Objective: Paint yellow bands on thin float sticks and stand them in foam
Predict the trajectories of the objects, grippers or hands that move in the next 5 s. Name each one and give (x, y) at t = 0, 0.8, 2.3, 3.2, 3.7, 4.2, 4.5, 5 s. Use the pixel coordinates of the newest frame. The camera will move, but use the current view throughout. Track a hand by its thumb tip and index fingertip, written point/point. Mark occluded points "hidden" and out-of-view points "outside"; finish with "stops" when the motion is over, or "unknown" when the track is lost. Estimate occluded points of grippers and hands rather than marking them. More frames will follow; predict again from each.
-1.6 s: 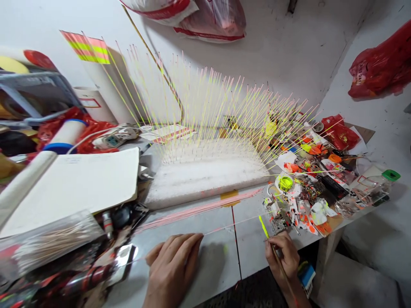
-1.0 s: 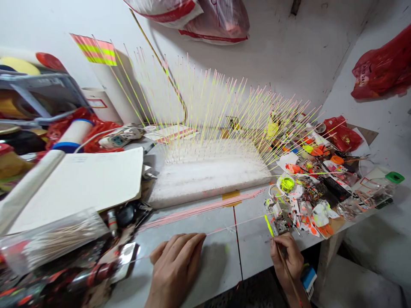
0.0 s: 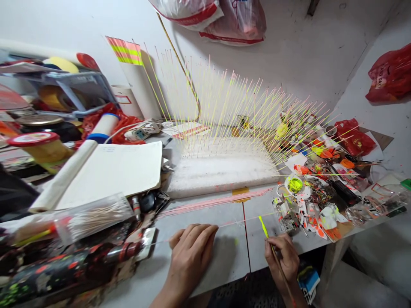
paintbrush with neon yellow tip: (273, 250) (264, 257) (254, 261) (257, 267) (247, 272) (243, 273) (239, 273) (242, 269)
thin pink float stick: (230, 224) (225, 226) (221, 228) (220, 226) (217, 228) (216, 229) stops
left hand: (211, 231)/(218, 228) (210, 232)/(217, 231) (209, 233)/(217, 233) (198, 235)/(203, 232) (198, 235)/(204, 233) (197, 237)/(205, 234) stops
right hand: (269, 243)/(266, 243) (260, 249)/(256, 250) (251, 253)/(247, 255) (253, 259)/(250, 257) (244, 263)/(240, 261) (239, 265)/(234, 263) (234, 264)/(229, 260) (239, 262)/(234, 260)

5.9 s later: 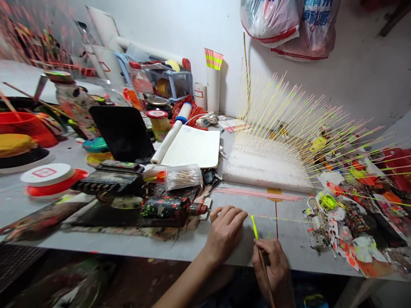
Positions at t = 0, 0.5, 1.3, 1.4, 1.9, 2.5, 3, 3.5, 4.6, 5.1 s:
paintbrush with neon yellow tip: (262, 257) (265, 257) (362, 209) (353, 205) (357, 205) (353, 217) (279, 267) (249, 260) (252, 257) (240, 263)
left hand: (239, 217)/(248, 217) (241, 218)/(248, 218) (230, 219)/(233, 214) unknown
right hand: (258, 248)/(254, 246) (263, 251)/(259, 249) (353, 203)/(349, 207) (342, 195)/(341, 202) (343, 198)/(346, 208) (345, 215)/(342, 214) (274, 267)/(274, 264) (246, 248)/(241, 247) (250, 249)/(245, 248) (238, 251)/(234, 250)

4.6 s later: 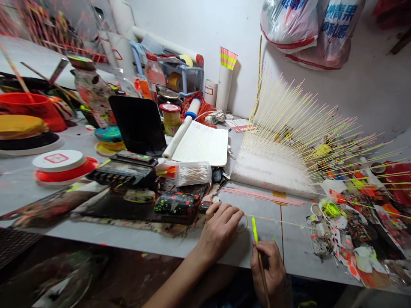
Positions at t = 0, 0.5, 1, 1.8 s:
paintbrush with neon yellow tip: (260, 259) (249, 264) (245, 261) (248, 260)
left hand: (237, 216)/(244, 217) (228, 215)/(237, 215) stops
right hand: (258, 251)/(254, 250) (247, 252)/(243, 250) (242, 246)/(238, 243) (247, 252)/(242, 251)

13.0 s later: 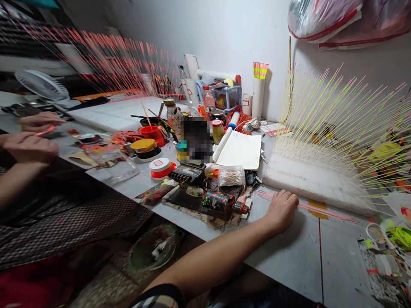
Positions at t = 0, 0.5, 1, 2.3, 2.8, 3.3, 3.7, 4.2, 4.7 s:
thin pink float stick: hidden hidden hidden (305, 238) (305, 242) (302, 230) (310, 228) (307, 225) (308, 226)
left hand: (293, 205)/(296, 207) (295, 200)/(294, 204) (294, 200)/(292, 200) (293, 233)/(302, 237) (294, 239)/(301, 243) (289, 226)/(297, 232) (299, 226)/(300, 227) (294, 223)/(298, 222) (296, 224)/(299, 224)

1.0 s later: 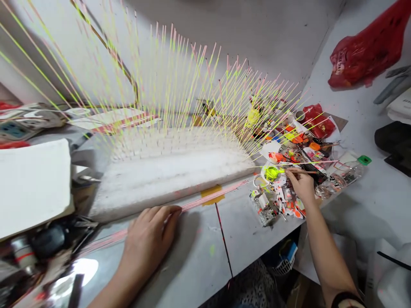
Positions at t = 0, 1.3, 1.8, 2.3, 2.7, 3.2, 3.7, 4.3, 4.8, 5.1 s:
paintbrush with neon yellow tip: (297, 172) hidden hidden hidden (299, 237) (277, 242) (276, 238) (279, 237) (268, 245) (266, 244)
thin pink float stick: hidden (198, 251) (202, 253) (186, 250) (199, 236) stops
left hand: (177, 214)/(180, 213) (177, 264)/(195, 253) (187, 263)/(199, 258) (164, 264)/(180, 259) (181, 250)/(186, 246) (176, 250)/(183, 242) stops

